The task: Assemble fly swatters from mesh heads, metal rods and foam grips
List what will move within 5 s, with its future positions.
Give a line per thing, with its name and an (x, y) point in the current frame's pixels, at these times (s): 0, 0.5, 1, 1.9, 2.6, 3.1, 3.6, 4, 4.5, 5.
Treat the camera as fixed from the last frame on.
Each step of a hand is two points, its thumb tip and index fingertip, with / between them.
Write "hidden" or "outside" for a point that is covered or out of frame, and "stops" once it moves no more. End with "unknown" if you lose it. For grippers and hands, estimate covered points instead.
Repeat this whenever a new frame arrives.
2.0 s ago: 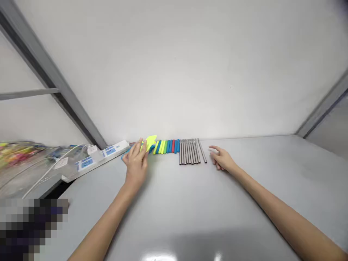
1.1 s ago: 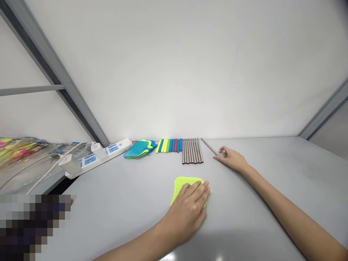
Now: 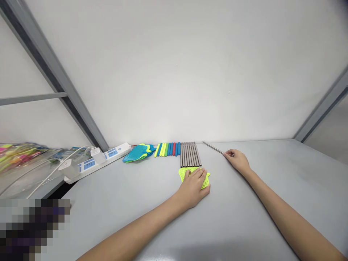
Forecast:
neon yellow mesh swatter head: (194, 179) (194, 178) (194, 179) (200, 193) stops
left hand: (210, 185)/(210, 173) (210, 187)/(211, 173) (211, 186)/(211, 173) (186, 166)/(185, 163) (182, 167)/(187, 167) (184, 166)/(188, 166) (181, 166)/(187, 160) (180, 166)/(186, 158) (182, 166)/(187, 160) (188, 168)/(187, 159)
right hand: (226, 154)/(226, 156) (226, 154)/(226, 155) (226, 154)/(225, 156) (230, 148)/(227, 148) (210, 158)/(207, 157) (210, 158)/(207, 158) (210, 158)/(207, 159) (202, 166)/(202, 159) (199, 166)/(201, 160) (198, 167)/(200, 159)

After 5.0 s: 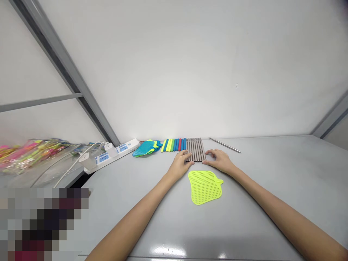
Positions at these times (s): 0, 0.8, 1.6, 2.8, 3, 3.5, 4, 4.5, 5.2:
neon yellow mesh swatter head: (205, 187) (205, 187) (205, 187) (206, 186) (207, 188) (203, 188) (194, 180) (189, 172) (190, 173)
silver metal rod: (225, 145) (225, 145) (225, 145) (226, 145) (230, 146) (232, 138) (221, 141) (221, 151) (222, 150)
left hand: (194, 162)/(193, 154) (198, 161)/(197, 157) (199, 162)/(199, 156) (213, 195)/(210, 176) (215, 203)/(212, 175) (216, 207)/(212, 174) (207, 191)/(201, 163) (203, 180)/(197, 156) (204, 181)/(198, 157)
right hand: (204, 162)/(206, 154) (205, 161)/(206, 153) (206, 159)/(205, 154) (235, 149)/(235, 150) (240, 147)/(239, 148) (243, 143)/(241, 146) (233, 142)/(233, 144) (233, 142)/(231, 147) (233, 141)/(230, 146)

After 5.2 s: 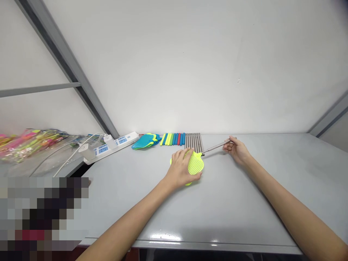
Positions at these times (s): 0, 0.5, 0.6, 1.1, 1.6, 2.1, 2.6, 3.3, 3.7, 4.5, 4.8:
neon yellow mesh swatter head: (188, 166) (189, 167) (190, 168) (191, 169) (188, 169) (187, 169) (191, 158) (190, 164) (190, 167) (190, 178) (191, 181)
silver metal rod: (220, 145) (220, 146) (221, 146) (220, 145) (221, 144) (220, 144) (224, 142) (222, 144) (224, 149) (223, 155) (224, 155)
left hand: (200, 174)/(196, 151) (202, 177)/(198, 153) (202, 178)/(198, 154) (202, 178)/(198, 155) (201, 178)/(199, 155) (199, 177)/(198, 155) (199, 165)/(190, 146) (188, 151)/(193, 151) (190, 154)/(194, 153) (191, 165)/(192, 165) (191, 166)/(192, 166)
right hand: (230, 136)/(227, 141) (233, 136)/(229, 141) (233, 135)/(229, 140) (232, 134)/(227, 140) (233, 132)/(227, 138) (231, 133)/(226, 139) (235, 133)/(229, 139) (238, 133)/(232, 135) (241, 136)/(241, 139) (238, 137)/(240, 149) (237, 138)/(239, 149)

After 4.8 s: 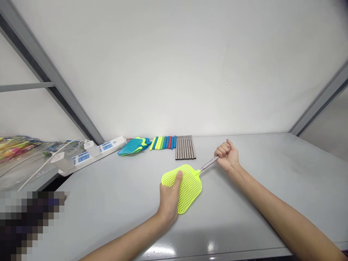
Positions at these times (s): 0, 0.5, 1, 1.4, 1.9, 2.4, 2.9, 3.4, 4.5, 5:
neon yellow mesh swatter head: (183, 188) (183, 189) (183, 186) (183, 185) (183, 184) (193, 180) (193, 180) (192, 179) (182, 179) (178, 175)
left hand: (182, 173)/(183, 172) (181, 173)/(183, 173) (181, 171)/(184, 172) (180, 169)/(185, 171) (180, 170)/(185, 169) (197, 183)/(199, 192) (196, 182)/(197, 196) (196, 181)/(192, 193) (186, 168)/(188, 166) (180, 163)/(182, 162)
right hand: (227, 140)/(229, 152) (226, 141)/(228, 152) (226, 140)/(230, 151) (226, 140)/(231, 149) (224, 141)/(229, 147) (219, 144)/(225, 149) (219, 145)/(225, 150) (218, 146)/(225, 149) (214, 149)/(221, 152) (211, 150)/(218, 154)

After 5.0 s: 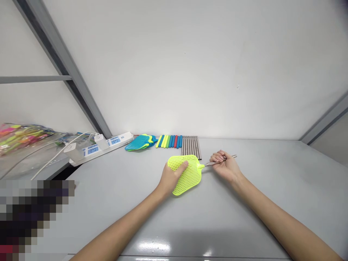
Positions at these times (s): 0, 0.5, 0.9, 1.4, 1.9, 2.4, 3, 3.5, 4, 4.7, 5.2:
neon yellow mesh swatter head: (185, 174) (180, 168) (182, 169) (176, 166) (178, 173) (180, 171) (175, 179) (175, 179) (176, 189) (180, 203) (190, 212)
silver metal rod: (220, 161) (219, 160) (225, 163) (223, 162) (227, 171) (228, 167) (220, 168) (220, 169) (221, 169) (220, 170) (220, 166)
neon yellow foam grip: (158, 141) (158, 141) (158, 141) (158, 141) (158, 141) (158, 141) (158, 141) (158, 141) (157, 144) (161, 146) (175, 152)
left hand: (187, 162)/(189, 162) (182, 155)/(182, 158) (184, 156)/(183, 160) (178, 151)/(179, 154) (182, 157)/(184, 161) (179, 154)/(183, 157) (162, 152)/(159, 146) (162, 153)/(159, 147) (164, 155)/(161, 151) (158, 146)/(160, 142) (163, 148)/(169, 141)
right hand: (218, 151)/(225, 156) (211, 153)/(208, 151) (199, 159)/(194, 166) (205, 155)/(214, 170) (206, 164)/(213, 181) (206, 161)/(211, 179) (201, 165)/(200, 181) (200, 166)/(199, 182) (204, 167)/(205, 186) (204, 169)/(211, 189) (207, 172)/(215, 186)

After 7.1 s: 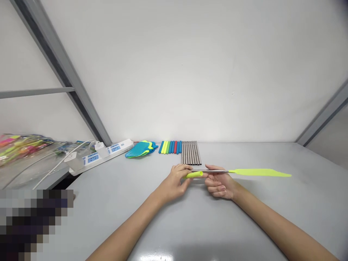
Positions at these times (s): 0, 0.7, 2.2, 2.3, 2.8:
neon yellow mesh swatter head: (260, 173) (239, 161) (251, 166) (250, 166) (253, 166)
silver metal rod: (210, 171) (207, 169) (211, 164) (211, 164) (215, 166)
neon yellow foam grip: (194, 175) (196, 179) (183, 168) stops
left hand: (191, 179)/(199, 175) (190, 181)/(199, 178) (183, 171)/(187, 171) (184, 171)/(187, 171) (186, 172)/(190, 169)
right hand: (207, 167)/(200, 177) (202, 175)/(197, 167) (209, 162)/(203, 162) (209, 162)/(203, 162) (213, 163)/(207, 163)

